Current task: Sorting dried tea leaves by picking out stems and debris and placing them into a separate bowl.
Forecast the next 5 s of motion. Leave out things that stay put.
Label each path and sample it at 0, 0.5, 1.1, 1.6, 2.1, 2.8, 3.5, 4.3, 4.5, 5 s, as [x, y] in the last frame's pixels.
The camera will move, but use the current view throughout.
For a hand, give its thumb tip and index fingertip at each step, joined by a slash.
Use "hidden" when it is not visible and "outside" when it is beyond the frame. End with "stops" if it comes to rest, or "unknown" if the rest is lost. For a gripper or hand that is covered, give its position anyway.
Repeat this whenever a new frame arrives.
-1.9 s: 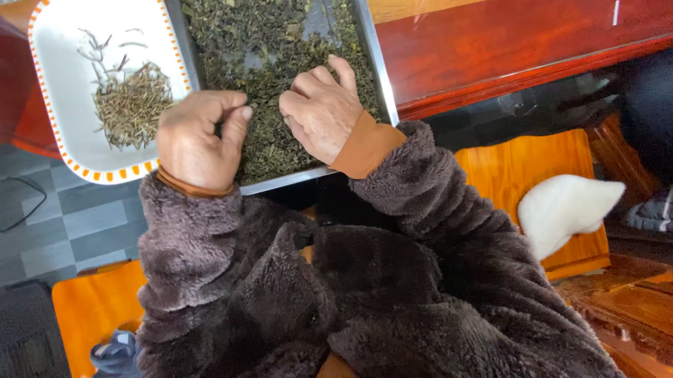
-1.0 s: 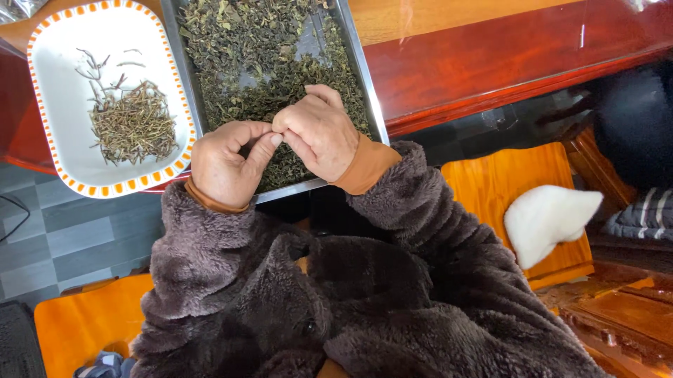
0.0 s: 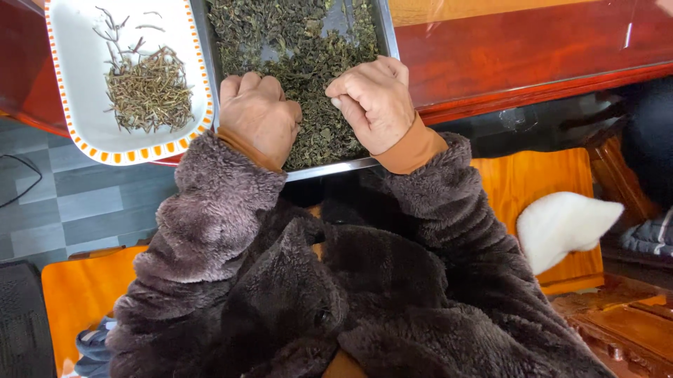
left hand: [295, 125]/[293, 112] [297, 123]/[293, 122] [285, 120]/[281, 118] [272, 114]/[266, 114] [270, 115]/[268, 117] [264, 110]/[261, 114] [176, 85]/[179, 85] [304, 90]/[317, 87] [260, 80]/[277, 64] [255, 98]/[270, 95]
right hand: [338, 92]/[332, 100] [333, 101]/[328, 100] [344, 98]/[341, 98] [367, 93]/[366, 94] [366, 101]/[366, 97] [366, 101]/[365, 96] [363, 102]/[361, 96] [361, 102]/[362, 97] [358, 99]/[358, 99] [306, 115]/[313, 108]

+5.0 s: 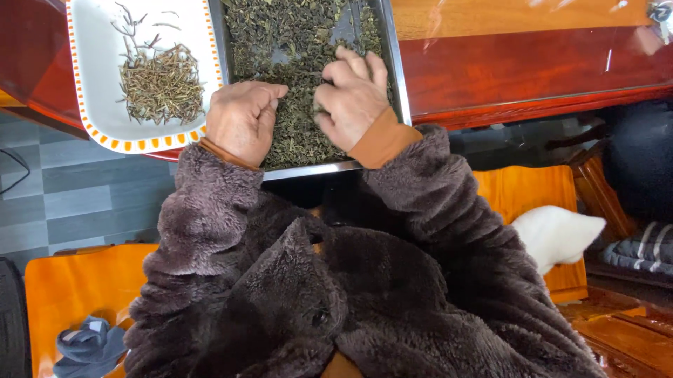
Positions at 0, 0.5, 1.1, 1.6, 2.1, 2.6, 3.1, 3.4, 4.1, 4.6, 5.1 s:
small dried tea stem: hidden hidden hidden hidden hidden hidden hidden hidden [325, 121] [275, 95] hidden
left hand: [271, 96]/[285, 94] [275, 99]/[285, 93] [276, 103]/[286, 98] [277, 106]/[287, 98] [261, 103]/[265, 60] [283, 88]/[303, 84] [247, 90]/[270, 92] [253, 92]/[272, 96] [321, 119]/[317, 118] [273, 85]/[269, 103] [158, 89]/[160, 73]
right hand: [316, 117]/[322, 110] [354, 77]/[343, 77] [356, 111]/[331, 94] [370, 58]/[347, 48] [326, 69]/[315, 96] [385, 71]/[369, 81] [359, 105]/[361, 98] [362, 99]/[364, 99] [324, 117]/[328, 116] [360, 93]/[360, 96] [355, 128]/[364, 122]

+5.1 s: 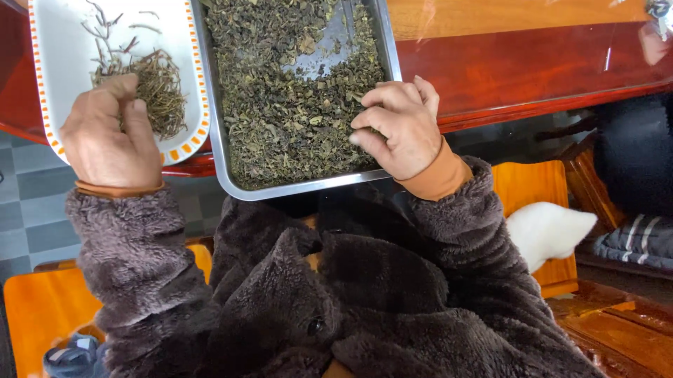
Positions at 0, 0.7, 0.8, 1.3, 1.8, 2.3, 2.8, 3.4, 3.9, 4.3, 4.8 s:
small dried tea stem: hidden [351, 119] [342, 120] [314, 138] [245, 111] hidden hidden hidden hidden hidden hidden
left hand: [131, 99]/[132, 82] [148, 106]/[150, 103] [180, 109]/[178, 104] [311, 137]/[304, 139] [248, 108]/[245, 127] [159, 98]/[164, 91] [204, 103]/[205, 116] [262, 138]/[263, 135] [273, 137]/[275, 135] [293, 131]/[292, 119] [306, 123]/[297, 131]
right hand: [349, 136]/[358, 130] [357, 114]/[355, 124] [349, 115]/[346, 122] [319, 134]/[316, 136] [328, 105]/[327, 107] [319, 97]/[329, 90] [332, 123]/[335, 130] [337, 119]/[337, 127] [332, 125]/[333, 124] [324, 113]/[329, 119] [306, 115]/[320, 131]

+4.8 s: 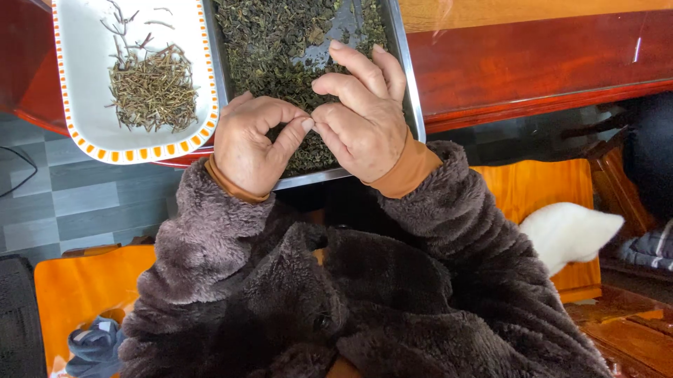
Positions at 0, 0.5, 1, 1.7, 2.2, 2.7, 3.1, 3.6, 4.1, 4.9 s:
left hand: [312, 118]/[304, 126] [293, 113]/[293, 121] [122, 85]/[109, 55] [258, 116]/[257, 109] [304, 117]/[299, 93] [312, 82]/[314, 94] [304, 99]/[313, 89] [309, 96]/[306, 89] [283, 99]/[283, 94] [289, 108]/[291, 97]
right hand: [311, 110]/[326, 126] [325, 108]/[336, 107] [329, 131]/[337, 132] [335, 97]/[341, 102] [384, 83]/[380, 70] [381, 97]/[373, 86] [380, 101]/[373, 88] [378, 97]/[376, 84] [324, 95]/[325, 104] [341, 86]/[336, 89]

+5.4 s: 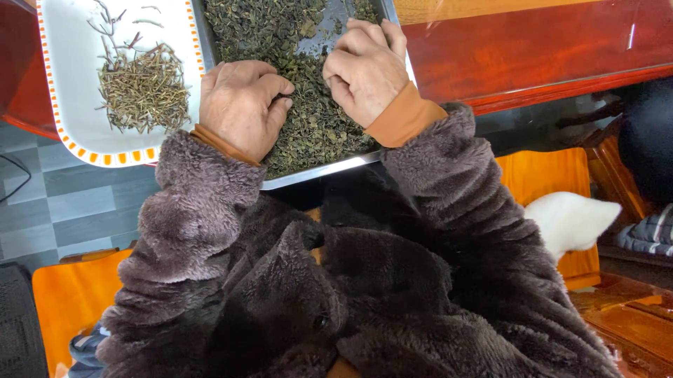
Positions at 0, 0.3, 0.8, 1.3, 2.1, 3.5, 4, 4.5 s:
left hand: [290, 102]/[289, 88] [290, 103]/[289, 91] [289, 103]/[289, 90] [314, 100]/[307, 92] [169, 81]/[164, 73] [180, 91]/[174, 83] [182, 89]/[174, 82] [221, 102]/[214, 93]
right hand: [337, 72]/[333, 85] [345, 69]/[344, 79] [318, 86]/[325, 82] [307, 78]/[308, 80] [318, 88]/[301, 92] [295, 88]/[321, 73] [296, 94]/[308, 88] [295, 117]/[306, 114]

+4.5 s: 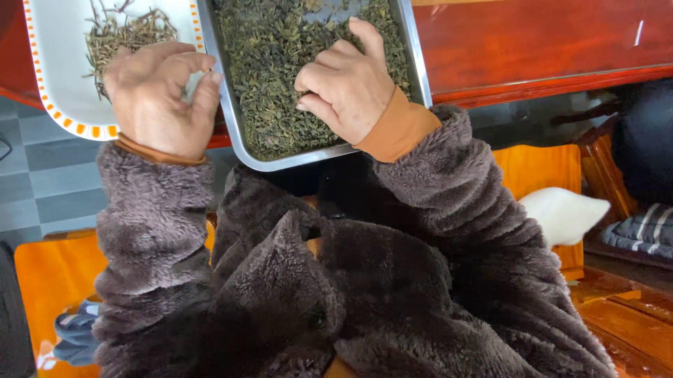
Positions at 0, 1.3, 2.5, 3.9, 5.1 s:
left hand: [219, 75]/[211, 66] [246, 102]/[243, 94] [267, 105]/[262, 90] [272, 75]/[262, 89] [246, 28]/[255, 34]
right hand: [296, 96]/[308, 93] [309, 94]/[307, 107] [303, 97]/[308, 108] [344, 85]/[343, 91] [370, 99]/[371, 84]

